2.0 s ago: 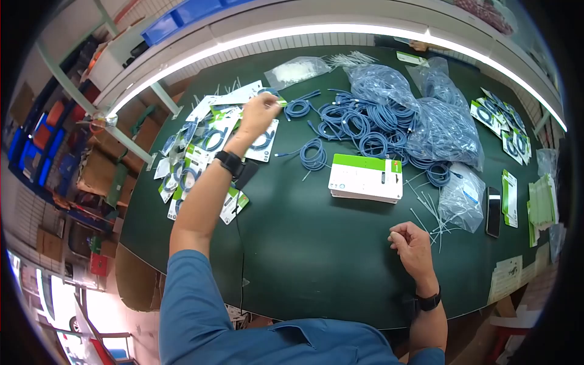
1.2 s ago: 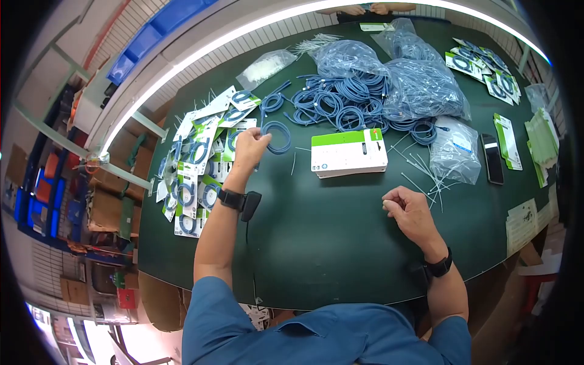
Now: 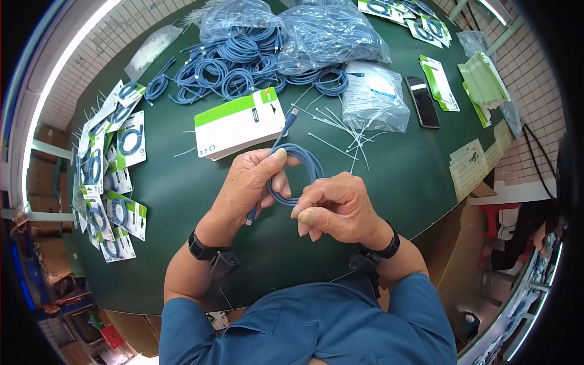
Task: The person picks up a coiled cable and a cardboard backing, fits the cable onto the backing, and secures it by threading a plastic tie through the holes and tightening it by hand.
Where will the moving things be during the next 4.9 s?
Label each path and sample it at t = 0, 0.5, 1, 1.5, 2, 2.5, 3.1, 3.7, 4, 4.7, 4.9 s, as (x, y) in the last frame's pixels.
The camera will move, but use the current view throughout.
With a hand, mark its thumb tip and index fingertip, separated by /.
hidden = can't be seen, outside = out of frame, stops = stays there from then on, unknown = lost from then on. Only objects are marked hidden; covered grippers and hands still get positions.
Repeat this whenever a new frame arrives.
coiled blue cable: (296, 172) (259, 124) (286, 148) (289, 152) (288, 154) (289, 158) (281, 185) (272, 206) (279, 205) (275, 192) (286, 171)
left hand: (279, 147)/(295, 165) (263, 152)/(265, 130) (273, 162)/(282, 150) (270, 147)/(282, 141) (251, 138)/(282, 132) (237, 124)/(275, 121) (272, 150)/(290, 151) (279, 219)/(285, 186) (281, 209)/(293, 187) (268, 190)/(265, 150) (254, 190)/(215, 145)
right hand: (300, 213)/(297, 216) (270, 240)/(265, 229) (290, 180)/(272, 175) (310, 153)/(291, 150) (317, 146)/(299, 131) (316, 141)/(294, 132) (290, 166)/(289, 188) (276, 215)/(291, 227) (280, 212)/(293, 223) (280, 195)/(291, 210) (294, 169)/(298, 190)

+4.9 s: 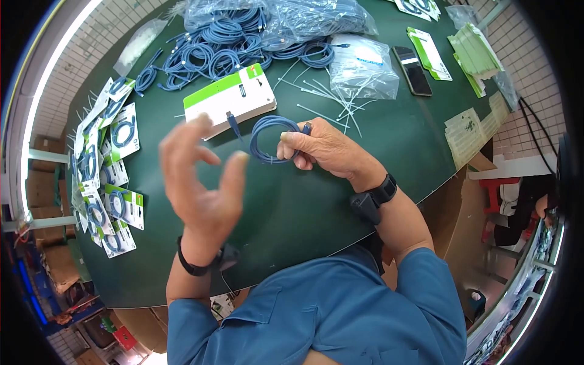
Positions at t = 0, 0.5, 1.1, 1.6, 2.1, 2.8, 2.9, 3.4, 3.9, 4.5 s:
coiled blue cable: (275, 140) (279, 122) (275, 133) (265, 156) (263, 137) (291, 99) (292, 98) (304, 88) (272, 117) (258, 143)
green and white cardboard backing: (229, 99) (229, 99) (229, 99) (229, 99) (229, 99) (235, 95) (235, 94) (256, 143) (275, 160) (250, 182)
left hand: (240, 155)/(197, 110) (314, 162)/(312, 111) (292, 165)/(291, 151) (269, 190)/(284, 183) (265, 173)/(275, 163) (235, 126)/(225, 77) (234, 123)/(224, 78) (234, 155)/(235, 147) (272, 167)/(269, 160) (249, 186)/(264, 180)
right hand: (282, 136)/(288, 158) (294, 118)/(293, 133) (299, 122)/(292, 100) (287, 186)/(276, 167) (281, 171)/(278, 157) (296, 128)/(300, 112) (296, 127)/(300, 111) (306, 126)/(313, 110) (271, 147)/(274, 134) (265, 174)/(264, 163)

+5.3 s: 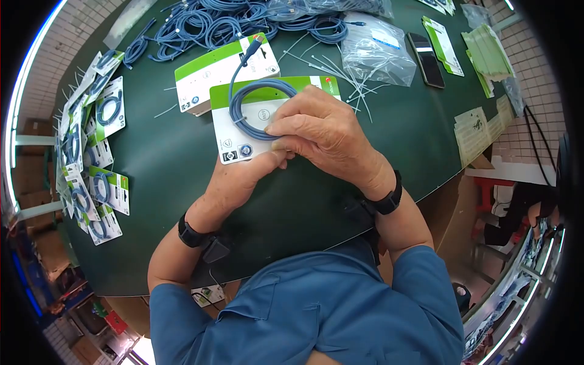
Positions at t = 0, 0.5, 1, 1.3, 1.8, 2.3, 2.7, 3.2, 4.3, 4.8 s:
coiled blue cable: (264, 109) (248, 124) (249, 126) (253, 128) (251, 126) (233, 114) (221, 110) (269, 165) (333, 251) (350, 256)
green and white cardboard backing: (272, 117) (251, 127) (252, 134) (256, 135) (253, 131) (242, 116) (233, 109) (270, 141) (304, 197) (303, 204)
white plastic zip tie: hidden hidden hidden hidden hidden (306, 85) (314, 82) (325, 79) (337, 91) (323, 141)
left hand: (279, 149)/(283, 131) (253, 132)/(256, 119) (248, 123)/(251, 115) (252, 123)/(257, 118) (250, 127)/(250, 117) (230, 114)/(232, 103) (218, 110)/(216, 99) (259, 154)/(259, 137) (285, 200)/(298, 178) (287, 208)/(304, 189)
right hand: (279, 144)/(274, 129) (261, 162)/(253, 145) (270, 162)/(261, 142) (275, 159)/(266, 144) (268, 157)/(262, 145) (314, 92)/(319, 81) (309, 105)/(313, 100) (323, 81)/(322, 82) (327, 102)/(331, 97) (297, 160)/(303, 148)

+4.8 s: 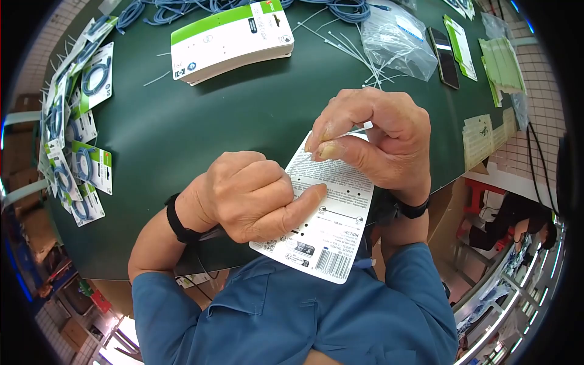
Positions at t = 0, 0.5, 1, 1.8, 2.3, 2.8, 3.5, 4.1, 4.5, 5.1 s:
coiled blue cable: (363, 263) (363, 263) (364, 262) (363, 260) (319, 219) (261, 44) (276, 52) (275, 53) (286, 57) (289, 58)
green and white cardboard backing: (319, 203) (319, 202) (319, 200) (318, 200) (311, 180) (286, 45) (276, 41) (281, 51) (288, 51) (294, 51)
white plastic zip tie: (351, 130) (340, 136) (345, 126) (327, 155) (338, 138) (274, 105) (281, 107) (285, 108) (285, 102) (295, 103)
left hand: (293, 200)/(320, 183) (295, 200)/(319, 183) (296, 200)/(319, 182) (298, 198)/(316, 181) (300, 171)/(313, 154) (259, 39)/(252, 30) (271, 52)/(266, 54) (275, 56)/(273, 53) (283, 60)/(279, 52) (288, 59)/(284, 52)
right hand: (317, 149)/(328, 135) (317, 158)/(327, 146) (321, 145)/(326, 136) (314, 168)/(326, 159) (335, 102)/(340, 82) (306, 115)/(321, 109) (281, 122)/(286, 116) (296, 102)/(297, 96) (288, 104)/(296, 100) (291, 98)/(302, 94)

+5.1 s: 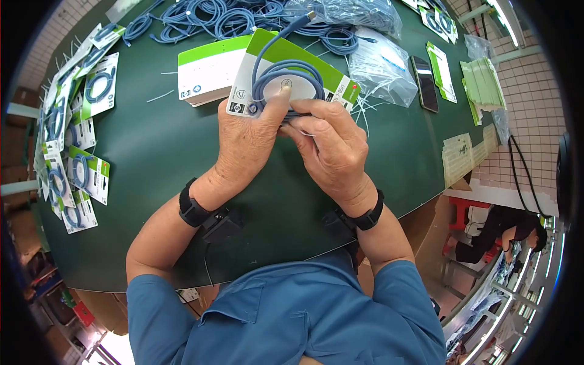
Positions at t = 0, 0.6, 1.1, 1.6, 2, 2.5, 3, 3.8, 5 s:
coiled blue cable: (288, 89) (297, 93) (301, 90) (302, 86) (294, 80) (296, 81) (295, 81) (308, 95) (305, 92)
green and white cardboard backing: (292, 84) (300, 90) (306, 86) (308, 83) (304, 82) (308, 83) (307, 82) (312, 90) (304, 81)
white plastic zip tie: (291, 129) (300, 130) (304, 127) (293, 147) (288, 157) (286, 142) (289, 143) (333, 93) (305, 137)
left hand: (287, 91)/(283, 84) (296, 95)/(288, 84) (296, 94)/(291, 82) (296, 87)/(286, 68) (288, 82)/(277, 66) (291, 83)/(284, 66) (288, 83)/(280, 67) (305, 103)/(301, 93) (302, 98)/(297, 82)
right hand: (288, 125)/(298, 122) (287, 127)/(300, 126) (289, 126)/(303, 124) (289, 138)/(300, 136) (282, 147)/(292, 144) (275, 160)/(284, 157) (275, 162)/(290, 157) (314, 112)/(325, 106) (315, 135)/(312, 135)

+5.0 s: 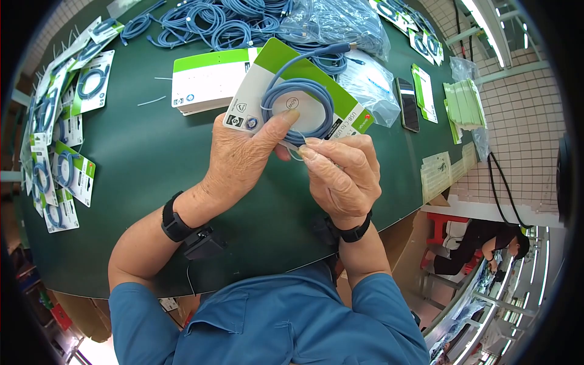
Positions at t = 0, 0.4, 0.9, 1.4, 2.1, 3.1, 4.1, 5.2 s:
coiled blue cable: (297, 110) (297, 110) (298, 110) (296, 110) (293, 107) (313, 144) (292, 161) (278, 121)
green and white cardboard backing: (297, 100) (298, 101) (298, 101) (299, 103) (298, 101) (324, 138) (309, 148) (297, 125)
white plastic zip tie: (296, 153) (295, 154) (290, 156) (286, 149) (286, 145) (301, 167) (321, 135) (281, 148)
left hand: (295, 116)/(290, 101) (296, 115)/(289, 101) (296, 117)/(290, 103) (293, 119)/(290, 110) (290, 117)/(285, 107) (306, 146)/(302, 119) (302, 153)/(304, 136) (258, 93)/(243, 49)
right hand: (304, 152)/(303, 152) (303, 148)/(302, 148) (299, 147)/(300, 145) (297, 142)/(297, 137) (297, 138)/(295, 127) (342, 151)/(320, 130) (337, 121)/(335, 130) (326, 119)/(331, 101)

